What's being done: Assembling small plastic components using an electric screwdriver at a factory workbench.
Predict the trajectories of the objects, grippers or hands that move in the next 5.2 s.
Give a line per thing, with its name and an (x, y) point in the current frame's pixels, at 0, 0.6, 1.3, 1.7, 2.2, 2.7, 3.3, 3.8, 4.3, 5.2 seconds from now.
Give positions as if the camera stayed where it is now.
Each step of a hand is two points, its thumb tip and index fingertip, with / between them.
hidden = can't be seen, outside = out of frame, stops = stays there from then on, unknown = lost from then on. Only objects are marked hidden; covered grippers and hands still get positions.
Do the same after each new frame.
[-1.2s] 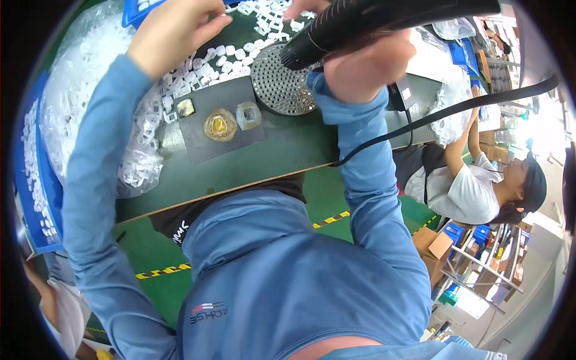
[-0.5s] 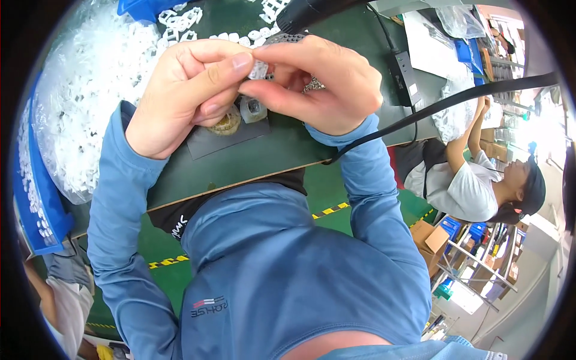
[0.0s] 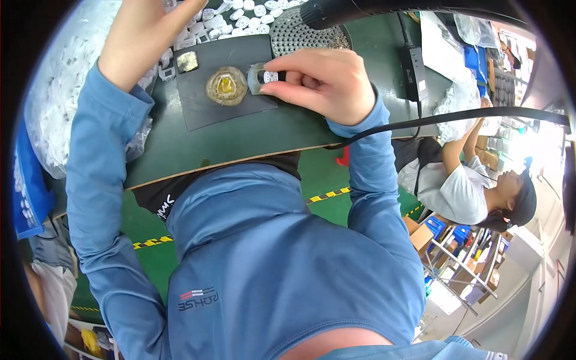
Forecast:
round white plastic insert: (269, 77) (259, 78) (259, 83) (261, 80) stops
small white plastic housing: hidden hidden outside (236, 14) (250, 44) (277, 26) (273, 74) (269, 74) (268, 75) (265, 77)
left hand: outside (209, 3)/outside outside (240, 19)/(230, 11) (246, 54)/(249, 36) (246, 21)/(261, 15) (245, 7)/(254, 16) (252, 15)/(255, 21) (253, 15)/(258, 22) (242, 26)/(249, 26)
right hand: (269, 90)/(271, 70) (264, 94)/(264, 71) (270, 92)/(265, 75) (266, 85)/(264, 80) (259, 53)/(265, 38) (265, 48)/(279, 21) (272, 89)/(266, 64) (270, 90)/(261, 64) (270, 90)/(260, 65) unknown

